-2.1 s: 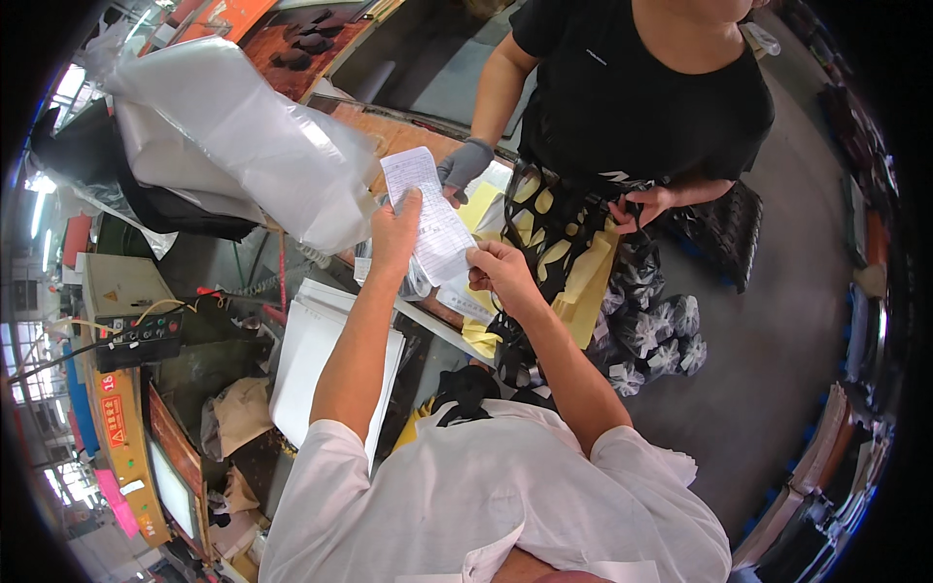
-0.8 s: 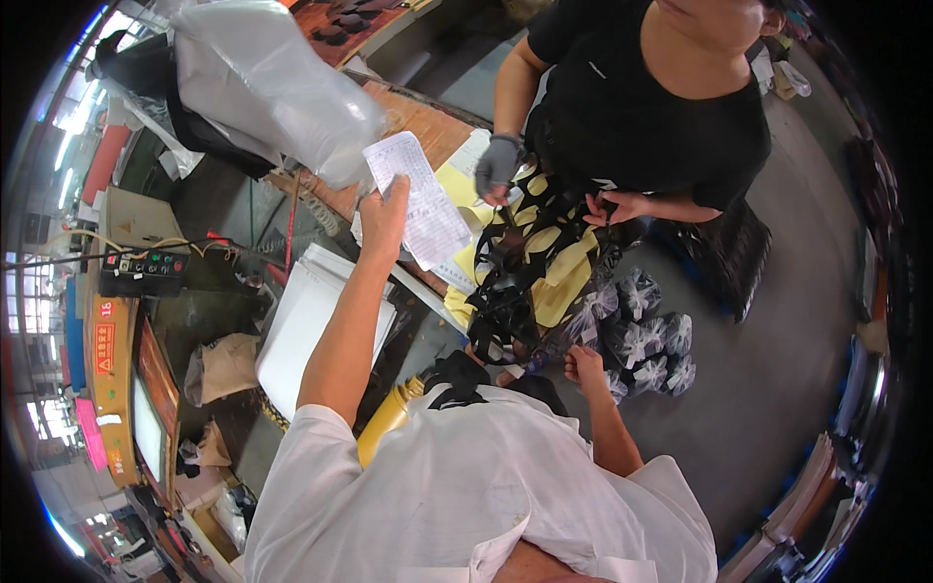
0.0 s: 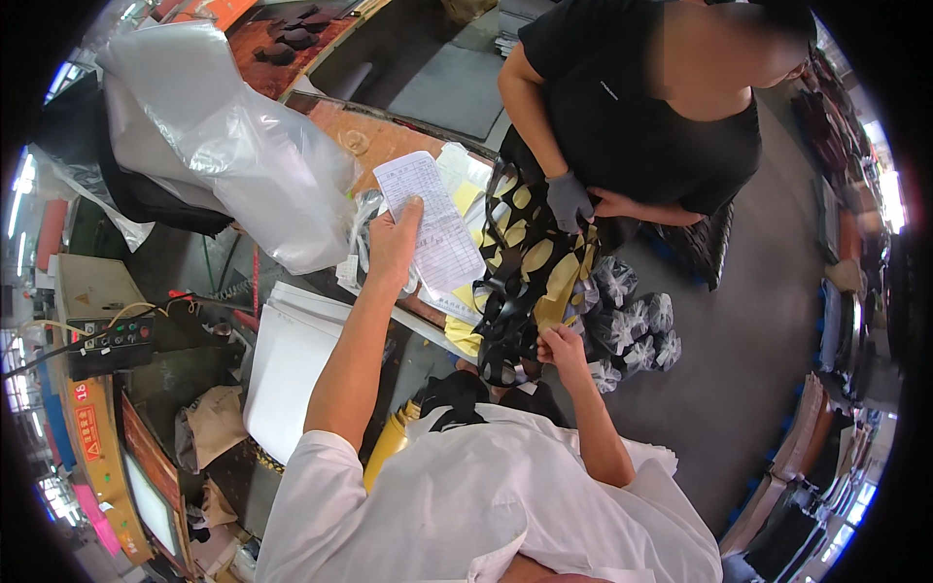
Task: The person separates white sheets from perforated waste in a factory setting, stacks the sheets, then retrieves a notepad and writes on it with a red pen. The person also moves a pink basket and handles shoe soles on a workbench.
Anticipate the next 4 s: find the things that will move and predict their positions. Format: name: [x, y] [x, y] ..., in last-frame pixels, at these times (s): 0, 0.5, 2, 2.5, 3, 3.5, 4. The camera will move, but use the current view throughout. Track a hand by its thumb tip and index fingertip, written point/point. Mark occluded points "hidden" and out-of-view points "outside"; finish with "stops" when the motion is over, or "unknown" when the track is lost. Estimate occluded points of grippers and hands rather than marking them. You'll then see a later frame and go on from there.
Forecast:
white printed notepad: [429, 222] [446, 267] [432, 170] [385, 153] [389, 154] stops
left hand: [416, 200]/[426, 200] [427, 250]/[429, 248] [414, 155]/[410, 159] [380, 144]/[381, 153] [385, 152]/[382, 161] [389, 153]/[385, 163] [389, 155]/[382, 153]
right hand: [545, 328]/[540, 333] [471, 291]/[468, 295] [467, 220]/[465, 217] [424, 140]/[428, 142] [417, 130]/[419, 130] [405, 121]/[396, 120] [410, 114]/[408, 107]

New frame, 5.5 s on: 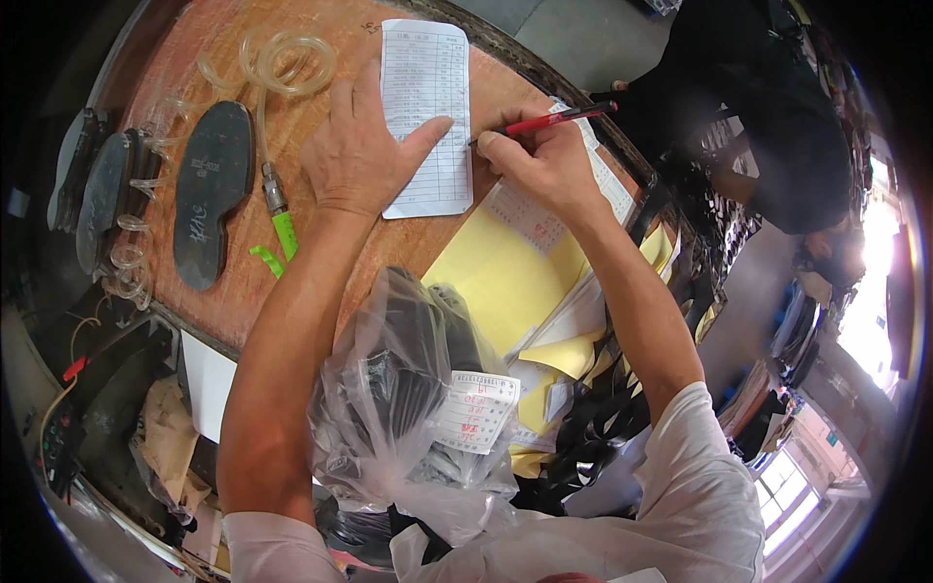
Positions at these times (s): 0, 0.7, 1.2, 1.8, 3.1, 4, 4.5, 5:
red pen: [542, 121] [531, 118] [552, 126] [537, 127] [552, 141] [550, 125] [533, 127] [555, 124]
right hand: [486, 138]/[487, 140] [481, 138]/[481, 139] [495, 125]/[486, 127] [544, 109]/[535, 112] [500, 135]/[494, 133] [497, 126]/[497, 140] [484, 127]/[482, 140] [511, 113]/[507, 126]

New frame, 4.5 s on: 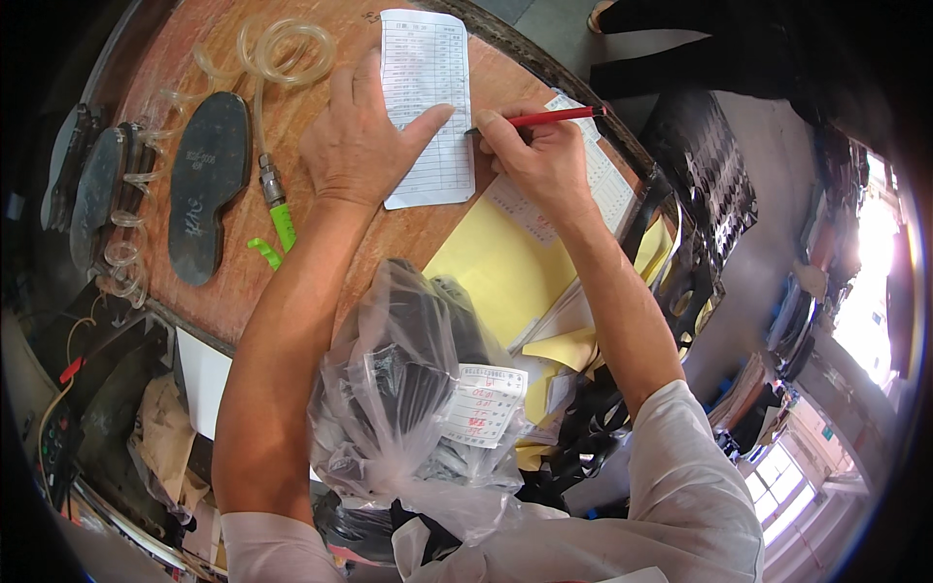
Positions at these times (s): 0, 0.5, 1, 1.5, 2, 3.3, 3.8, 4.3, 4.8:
white printed notepad: [429, 108] [429, 108] [429, 108] [429, 108] [429, 108] [429, 108] [377, 49] [314, 516] [458, 580]
red pen: [536, 118] [558, 115] [543, 118] [539, 115] [560, 119] [556, 123] [512, 66] hidden hidden
left hand: [445, 116]/[377, 55] [442, 112]/[376, 52] [425, 103]/[375, 52] [425, 103]/[375, 53] [421, 102]/[378, 55] [404, 100]/[370, 55] [360, 51]/[357, 66] [296, 549]/[298, 517] outside/[449, 577]
right hand: [487, 118]/[484, 130] [514, 104]/[509, 117] [490, 113]/[491, 123] [487, 113]/[487, 125] [511, 102]/[507, 109] [505, 108]/[502, 121] [481, 96]/[486, 110] [536, 106]/[540, 84] [535, 520]/[524, 506]

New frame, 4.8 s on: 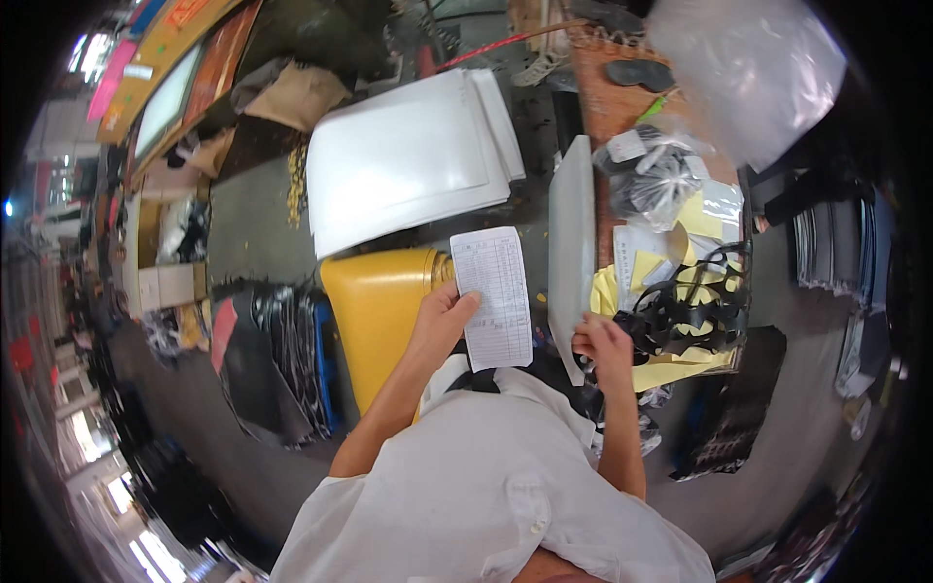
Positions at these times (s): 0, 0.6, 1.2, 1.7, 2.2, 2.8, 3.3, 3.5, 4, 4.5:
white printed notepad: [491, 297] [386, 254] [289, 262] [193, 266] [159, 269] [129, 212] [123, 174] stops
left hand: [476, 294]/[485, 289] [374, 253]/[389, 249] [282, 270]/[291, 262] [190, 273]/[196, 267] [158, 275]/[163, 271] [124, 215]/[130, 212] [120, 177]/[124, 174] [123, 170]/[127, 167] stops
right hand: [592, 322]/[584, 316] [393, 233]/[402, 234] [272, 79]/[280, 80] [179, 248]/[189, 248] [156, 262]/[160, 262] [125, 201]/[129, 202] [121, 164]/[123, 167] [124, 156]/[126, 160] [147, 160]/[152, 158] [151, 156]/[153, 155]

